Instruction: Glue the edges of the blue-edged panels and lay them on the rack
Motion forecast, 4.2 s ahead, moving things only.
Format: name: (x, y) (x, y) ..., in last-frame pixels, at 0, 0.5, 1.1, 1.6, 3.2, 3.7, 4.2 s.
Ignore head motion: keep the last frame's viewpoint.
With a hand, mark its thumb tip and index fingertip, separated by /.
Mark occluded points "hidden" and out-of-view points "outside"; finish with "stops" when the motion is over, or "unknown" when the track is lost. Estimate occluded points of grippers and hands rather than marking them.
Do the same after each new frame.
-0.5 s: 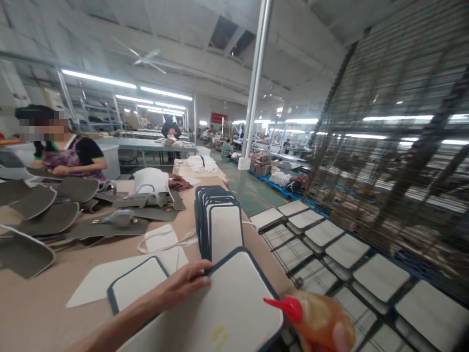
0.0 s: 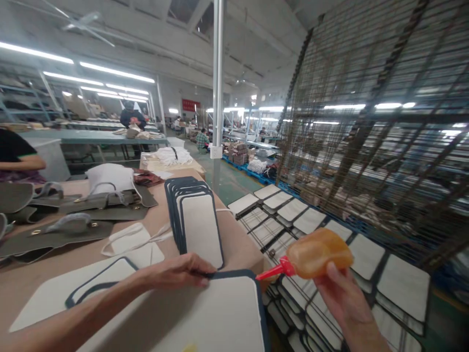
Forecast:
blue-edged white panel with yellow mark: (187, 328) (172, 322) (153, 316) (148, 317) (114, 338) (125, 322) (148, 307)
amber glue bottle with red nozzle: (315, 254) (296, 249) (291, 253) (292, 261) hidden hidden (303, 269)
right hand: (327, 258)/(323, 239) (306, 255)/(303, 231) (298, 258)/(295, 231) (299, 266)/(296, 237) unknown

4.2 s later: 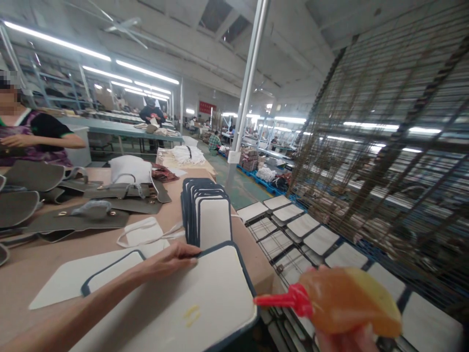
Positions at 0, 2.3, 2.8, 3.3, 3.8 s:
blue-edged white panel with yellow mark: (176, 313) outside (148, 332) (182, 314) (190, 309)
amber glue bottle with red nozzle: (346, 302) hidden (334, 322) (331, 299) (325, 298)
left hand: (200, 265)/(210, 268) (190, 280)/(201, 287) (187, 266)/(199, 266) (198, 261)/(207, 256) (198, 261)/(205, 256)

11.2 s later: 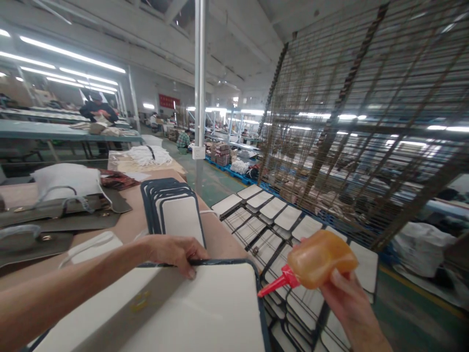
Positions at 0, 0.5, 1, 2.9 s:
blue-edged white panel with yellow mark: (165, 313) (153, 322) (146, 331) (182, 299)
amber glue bottle with red nozzle: (319, 259) (319, 258) (324, 276) (339, 294)
left hand: (198, 288)/(210, 287) (197, 288)/(209, 290) (191, 291)/(207, 291) (201, 267)/(213, 263)
right hand: (332, 265)/(326, 237) (332, 266)/(331, 231) (339, 285)/(322, 245) (332, 301)/(361, 279)

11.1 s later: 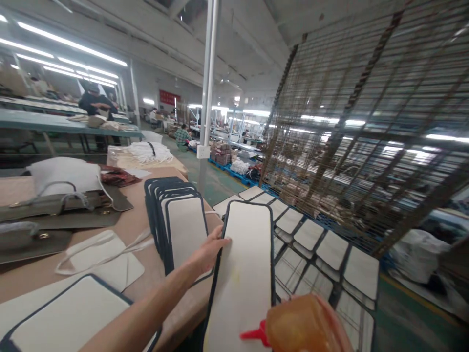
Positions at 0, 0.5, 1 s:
blue-edged white panel with yellow mark: (243, 279) (240, 294) (241, 301)
amber glue bottle with red nozzle: (302, 328) (289, 306) (292, 282)
left hand: (235, 243)/(234, 230) (237, 252)/(239, 236) (240, 257)/(243, 241)
right hand: (310, 324)/(320, 290) (296, 301)/(308, 274) (295, 296)/(312, 269)

